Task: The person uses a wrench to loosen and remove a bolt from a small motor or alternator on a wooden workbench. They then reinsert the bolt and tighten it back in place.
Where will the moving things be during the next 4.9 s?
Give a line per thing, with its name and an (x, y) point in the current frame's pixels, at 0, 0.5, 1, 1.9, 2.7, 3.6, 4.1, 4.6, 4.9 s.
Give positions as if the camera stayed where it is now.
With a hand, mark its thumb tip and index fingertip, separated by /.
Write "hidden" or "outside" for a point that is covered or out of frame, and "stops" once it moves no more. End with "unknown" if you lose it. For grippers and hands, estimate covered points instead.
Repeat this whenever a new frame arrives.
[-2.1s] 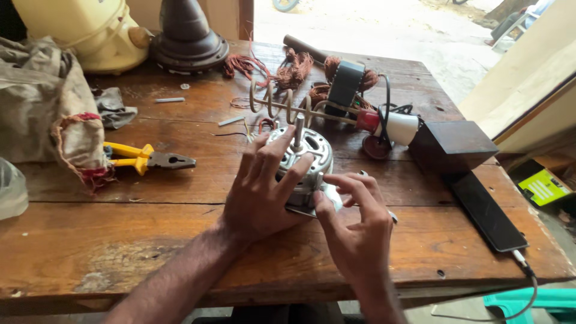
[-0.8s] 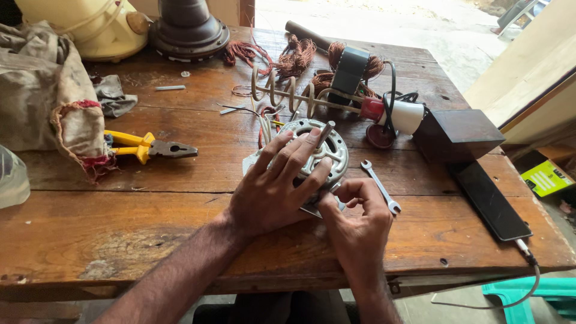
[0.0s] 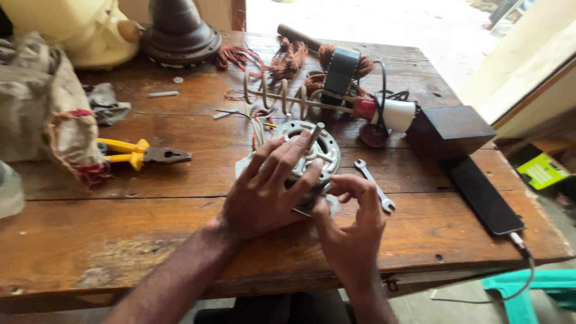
silver electric motor: (301, 162) (316, 176) (318, 187) (308, 205) (304, 227) (296, 290) (280, 295) (263, 301) (265, 299)
small metal bolt: (325, 188) (339, 205) (343, 217) (335, 234) (320, 253) (314, 312) outside outside outside
left hand: (317, 187)/(316, 160) (328, 196)/(330, 176) (338, 212)/(341, 195) (334, 280)/(337, 218) (301, 201)/(329, 188) (305, 265)/(326, 241) (321, 278)/(275, 256) (274, 275)/(284, 253) (273, 261)/(279, 258)
right hand: (322, 197)/(337, 178) (333, 211)/(345, 198) (338, 224)/(350, 209) (331, 241)/(341, 227) (317, 260)/(327, 249) (314, 318)/(323, 311) outside/(309, 323) outside outside

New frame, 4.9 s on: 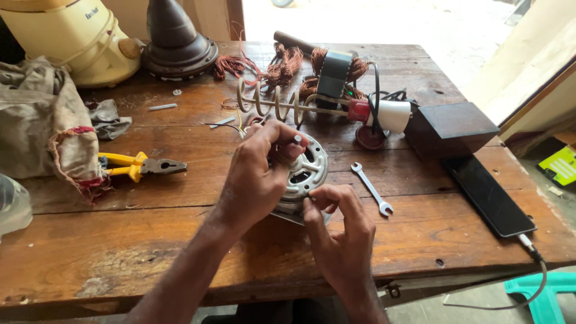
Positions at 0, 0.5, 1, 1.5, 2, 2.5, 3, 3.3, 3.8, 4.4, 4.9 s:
silver electric motor: (293, 175) (297, 161) (294, 152) (295, 155) (303, 150) (301, 148) (306, 145) (308, 146) (307, 147) (300, 147) (297, 146)
small metal bolt: (311, 197) (316, 188) (321, 179) (323, 180) (328, 176) (327, 170) (334, 169) (336, 169) (336, 170) (328, 167) (327, 167)
left hand: (297, 147)/(301, 144) (315, 149)/(293, 137) (312, 197)/(316, 165) (317, 206)/(316, 156) (323, 200)/(321, 148) (321, 197)/(317, 146) (325, 190)/(323, 144) (328, 200)/(323, 144) (325, 199)/(321, 146) (317, 201)/(317, 146) (317, 202)/(315, 145)
right hand: (310, 203)/(317, 194) (316, 196)/(324, 182) (314, 188)/(326, 174) (318, 189)/(330, 175) (325, 186)/(334, 172) (322, 178)/(332, 167) (328, 175)/(338, 163) (333, 176)/(341, 167) (334, 174)/(340, 168) (323, 170)/(333, 167) (322, 170)/(333, 166)

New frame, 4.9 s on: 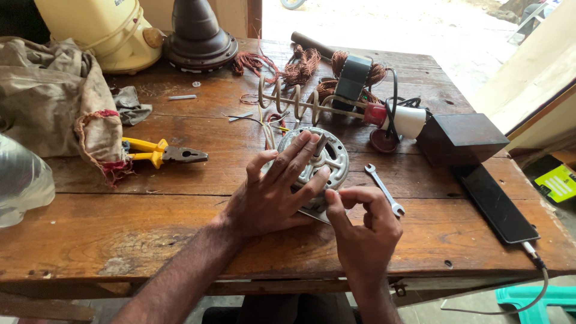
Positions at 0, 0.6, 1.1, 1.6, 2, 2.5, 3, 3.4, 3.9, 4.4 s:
silver electric motor: (308, 167) (314, 162) (319, 155) (319, 148) (317, 147) (309, 144) (312, 148) (316, 149) stops
left hand: (323, 223)/(326, 169) (329, 215)/(328, 163) (332, 205)/(328, 157) (333, 196)/(333, 156) (330, 196)/(334, 147) (325, 200)/(332, 145) (325, 204)/(334, 155) (332, 196)/(340, 163) (327, 189)/(342, 165) (332, 197)/(343, 167)
right hand: (331, 194)/(342, 191) (352, 188)/(358, 183) (363, 178)/(369, 172) (364, 175)/(369, 169) (361, 175)/(365, 169) (355, 173)/(359, 167) (346, 176)/(348, 170) (335, 181)/(340, 174) (328, 184)/(336, 182) (330, 183)/(338, 177)

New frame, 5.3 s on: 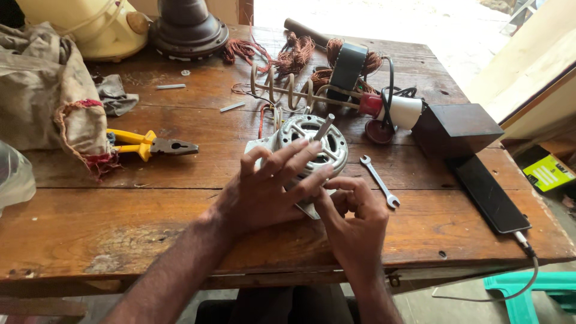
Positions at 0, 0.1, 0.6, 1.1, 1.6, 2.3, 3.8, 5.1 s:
silver electric motor: (307, 157) (309, 157) (314, 154) (318, 150) (320, 150) (328, 149) (327, 146) (330, 144)
left hand: (322, 202)/(326, 169) (321, 210)/(328, 171) (327, 209)/(336, 171) (329, 202)/(344, 166) (346, 184)/(344, 165) (353, 187)/(351, 172) (342, 195)/(343, 144) (346, 195)/(335, 145)
right hand: (320, 191)/(328, 184) (320, 191)/(327, 185) (328, 191)/(334, 180) (335, 184)/(340, 179) (364, 178)/(363, 171) (369, 178)/(382, 163) (354, 177)/(363, 160) (401, 141)/(401, 133)

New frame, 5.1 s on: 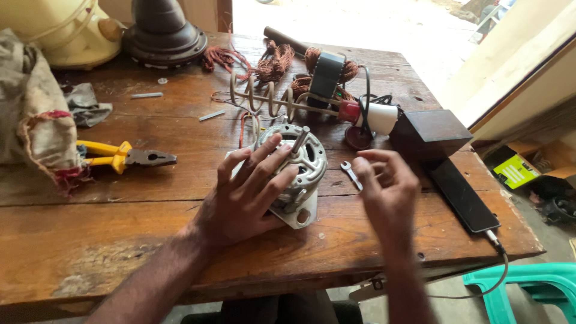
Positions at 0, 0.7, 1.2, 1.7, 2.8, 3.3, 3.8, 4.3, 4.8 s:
silver electric motor: (288, 168) (280, 165) (280, 164) (279, 165) (278, 165) (278, 165) (276, 166) (279, 176) (277, 174)
left hand: (306, 217)/(293, 169) (292, 213)/(285, 166) (295, 214)/(285, 165) (293, 212)/(284, 167) (287, 213)/(281, 169) (287, 211)/(281, 170) (282, 208)/(280, 168) (281, 199)/(284, 186) (285, 216)/(284, 179)
right hand: (359, 161)/(359, 153) (336, 159)/(349, 161) (337, 159)/(349, 162) (343, 152)/(351, 154) (345, 147)/(352, 149) (356, 144)/(362, 136) (381, 138)/(401, 121) (370, 137)/(375, 126) (344, 146)/(354, 134)

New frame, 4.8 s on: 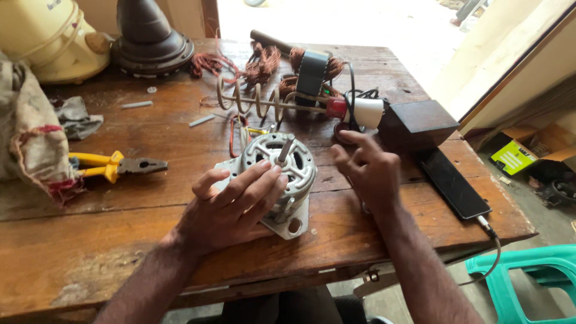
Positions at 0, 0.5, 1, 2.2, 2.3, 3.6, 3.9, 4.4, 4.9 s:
silver electric motor: (275, 177) (274, 176) (273, 172) (267, 170) (262, 169) stops
left hand: (285, 217)/(282, 181) (285, 227)/(283, 180) (290, 215)/(295, 192) (284, 212)/(290, 194) (286, 211)/(290, 194) (287, 219)/(284, 182) (287, 220)/(283, 184) (280, 217)/(276, 187) (274, 220)/(270, 188)
right hand: (338, 146)/(347, 134) (344, 143)/(349, 129) (343, 143)/(347, 129) (332, 166)/(340, 161) (334, 165)/(341, 160) (335, 160)/(350, 139) (337, 155)/(348, 137) (331, 153)/(341, 129) (327, 154)/(338, 125)

